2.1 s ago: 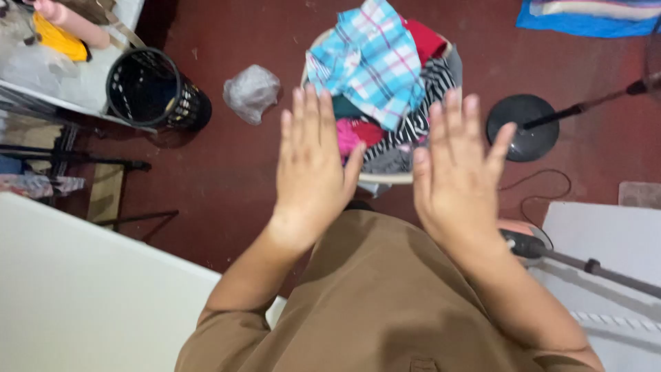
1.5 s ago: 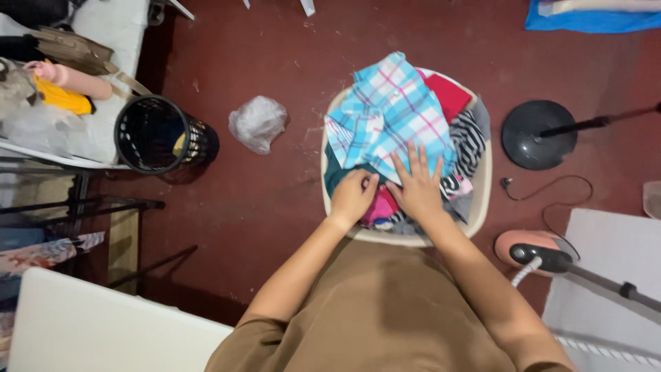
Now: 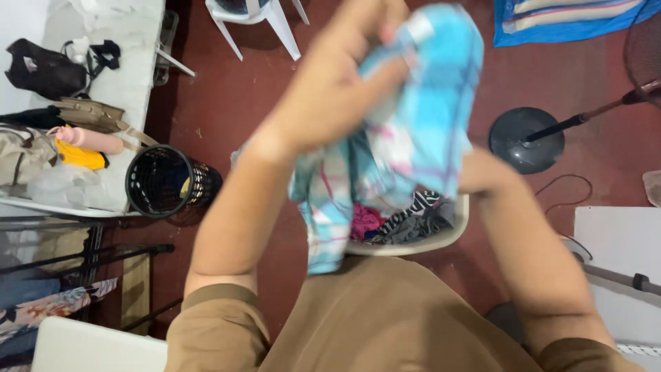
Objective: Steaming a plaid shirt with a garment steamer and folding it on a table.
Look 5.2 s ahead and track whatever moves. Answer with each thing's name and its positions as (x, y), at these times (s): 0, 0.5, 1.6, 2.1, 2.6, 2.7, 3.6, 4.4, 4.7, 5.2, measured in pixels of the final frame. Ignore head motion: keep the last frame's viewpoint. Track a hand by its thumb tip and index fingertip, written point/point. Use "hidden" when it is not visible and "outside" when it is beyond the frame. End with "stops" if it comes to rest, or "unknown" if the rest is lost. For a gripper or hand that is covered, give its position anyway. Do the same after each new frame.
blue plaid shirt: (398, 134) (404, 145) (501, 147) (653, 277) outside outside outside outside outside outside
left hand: (415, 73)/(390, 56) (323, 57)/(326, 15) (516, 7)/(465, 31) outside outside outside outside outside outside outside
right hand: (410, 167)/(394, 136) (534, 133)/(528, 81) unknown

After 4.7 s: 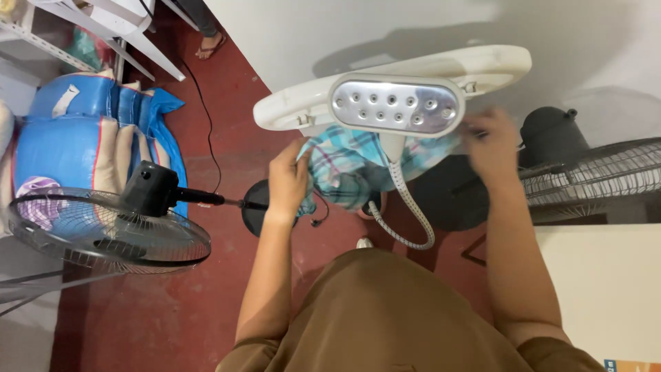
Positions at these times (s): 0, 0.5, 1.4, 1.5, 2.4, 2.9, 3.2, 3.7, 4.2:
blue plaid shirt: (356, 163) (387, 162) (340, 190) (341, 185) (329, 191) (331, 177) (335, 179) (343, 195) (338, 167)
left hand: (305, 149)/(307, 137) (340, 139)/(343, 134) (332, 161)/(329, 156) (327, 159)/(327, 160) (300, 142)/(305, 139) (295, 141)/(297, 138) (297, 142)/(298, 138) (294, 135)/(292, 134) (337, 158)/(332, 148)
right hand: (454, 132)/(455, 121) (476, 126)/(477, 118) (354, 150)/(353, 140) (353, 149)/(352, 140) (302, 131)/(308, 110) (300, 121)/(303, 109) (299, 124)/(302, 112) (304, 135)/(308, 113) (430, 164)/(422, 156)

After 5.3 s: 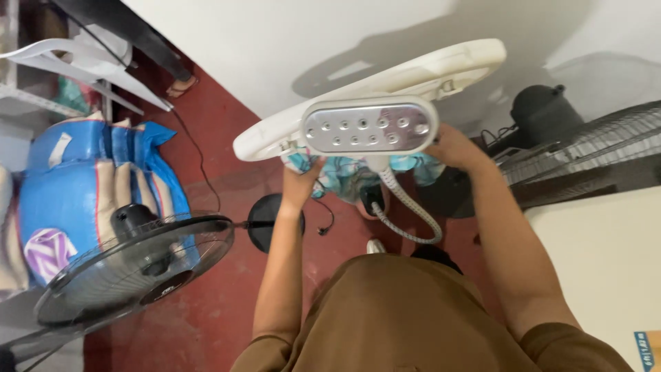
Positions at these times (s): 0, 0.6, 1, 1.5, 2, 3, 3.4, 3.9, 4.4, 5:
blue plaid shirt: (356, 174) (408, 161) (380, 170) (425, 166) (425, 157) (417, 163) (378, 166) (396, 158) (357, 161) (363, 157)
white garment steamer head with metal plate: (369, 127) (369, 127) (369, 127) (369, 127) (369, 127) (369, 127) (369, 127) (369, 127) (364, 131) (428, 68)
left hand: (324, 159)/(322, 153) (359, 192)/(337, 188) (427, 173)/(440, 129) (427, 155)/(425, 133) (447, 88)/(433, 67) (451, 79)/(439, 70) (447, 85)/(432, 66) (403, 188)/(400, 180) (345, 204)/(342, 200) (343, 200)/(334, 192)
right hand: (419, 150)/(414, 129) (464, 127)/(461, 116) (472, 155)/(466, 151) (452, 115)/(458, 102) (452, 109)/(464, 99) (454, 93)/(458, 85) (455, 89)/(459, 79) (474, 106)/(484, 98) (364, 157)/(394, 88) (392, 104)/(409, 66)

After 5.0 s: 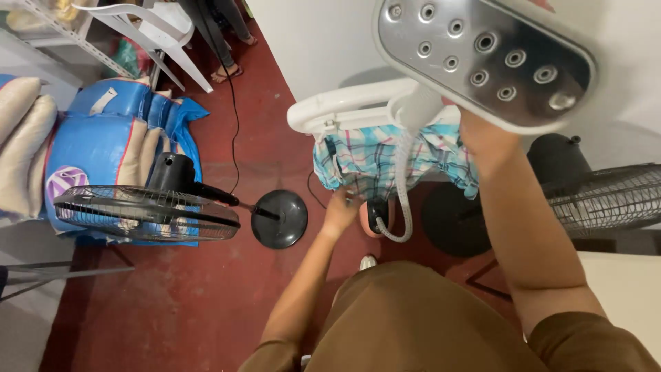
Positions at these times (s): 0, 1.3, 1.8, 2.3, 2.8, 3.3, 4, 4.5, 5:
blue plaid shirt: (387, 160) (390, 166) (400, 182) (393, 178) (391, 181) (397, 181) (389, 169) (387, 175) (381, 184)
white garment steamer head with metal plate: (483, 57) (446, 237) (416, 242) (385, 157) (370, 214) (389, 287) (393, 310) (396, 240) (433, 140)
left hand: (360, 196)/(353, 187) (384, 280)/(381, 266) (399, 329)/(392, 309) (388, 342)/(387, 339) (380, 342)/(377, 330) (383, 318)/(380, 306) (375, 315)/(376, 296) (364, 322)/(371, 322) (369, 342)/(369, 337)
right hand: (441, 92)/(464, 61) (450, 263)/(456, 234) (430, 271)/(440, 249) (384, 195)/(390, 169) (385, 244)/(389, 216) (404, 318)/(408, 295) (419, 335)/(421, 318) (409, 271)/(419, 257) (440, 184)/(453, 168)

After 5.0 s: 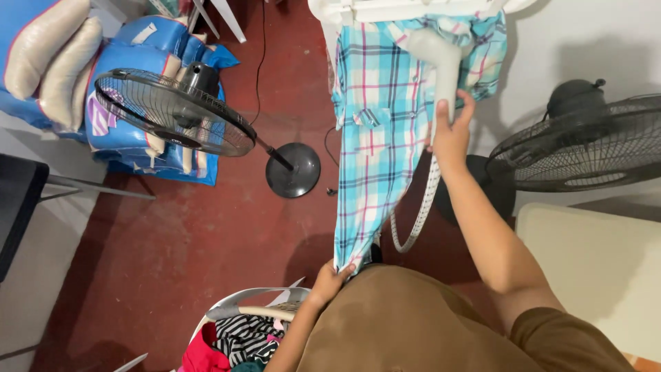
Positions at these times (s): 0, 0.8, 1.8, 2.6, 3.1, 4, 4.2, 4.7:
blue plaid shirt: (387, 119) (392, 122) (396, 123) (395, 122) (397, 123) (398, 117) (408, 124) (397, 128)
white garment steamer head with metal plate: (436, 50) (389, 221) (463, 56) (385, 208) (407, 50) (378, 211) (387, 181) (387, 67)
left hand: (352, 264)/(353, 262) (355, 254)/(356, 241) (375, 272)/(376, 263) (385, 255)/(382, 242) (389, 284)/(392, 272) (390, 254)/(390, 237) (399, 264)/(403, 246) (389, 278)/(395, 264)
right hand: (439, 105)/(456, 95) (405, 249)/(408, 234) (472, 110)/(486, 92) (404, 242)/(407, 225) (411, 107)/(429, 84) (393, 249)/(398, 229) (394, 224)/(402, 203) (391, 126)/(412, 100)

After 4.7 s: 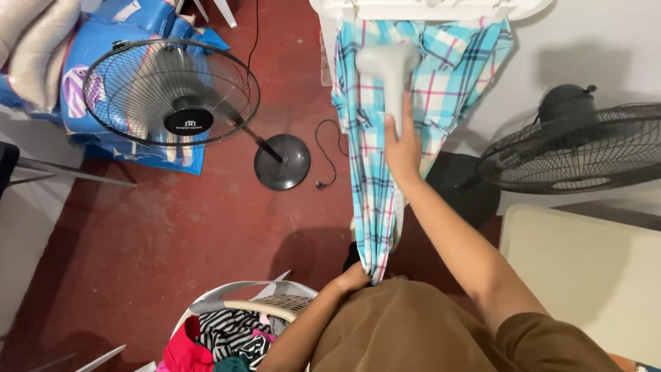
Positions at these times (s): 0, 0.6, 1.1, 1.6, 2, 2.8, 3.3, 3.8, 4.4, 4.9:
blue plaid shirt: (393, 124) (398, 110) (388, 100) (387, 47) (387, 47) (387, 47) (401, 63) (409, 74) (415, 75) (404, 88)
white garment steamer head with metal plate: (388, 60) (383, 203) (406, 119) outside outside outside outside stops
left hand: (379, 274)/(385, 260) (357, 231)/(359, 221) (346, 213)/(332, 193) outside outside outside (350, 44)/(340, 33) (348, 56)/(351, 64) (354, 84)/(359, 91) (350, 92)/(354, 101)
right hand: (389, 121)/(411, 96) (388, 243)/(398, 229) (406, 166)/(422, 150) outside outside (421, 11)/outside (355, 23)/outside (346, 12)/outside (521, 15)/outside (507, 20)/(513, 16)

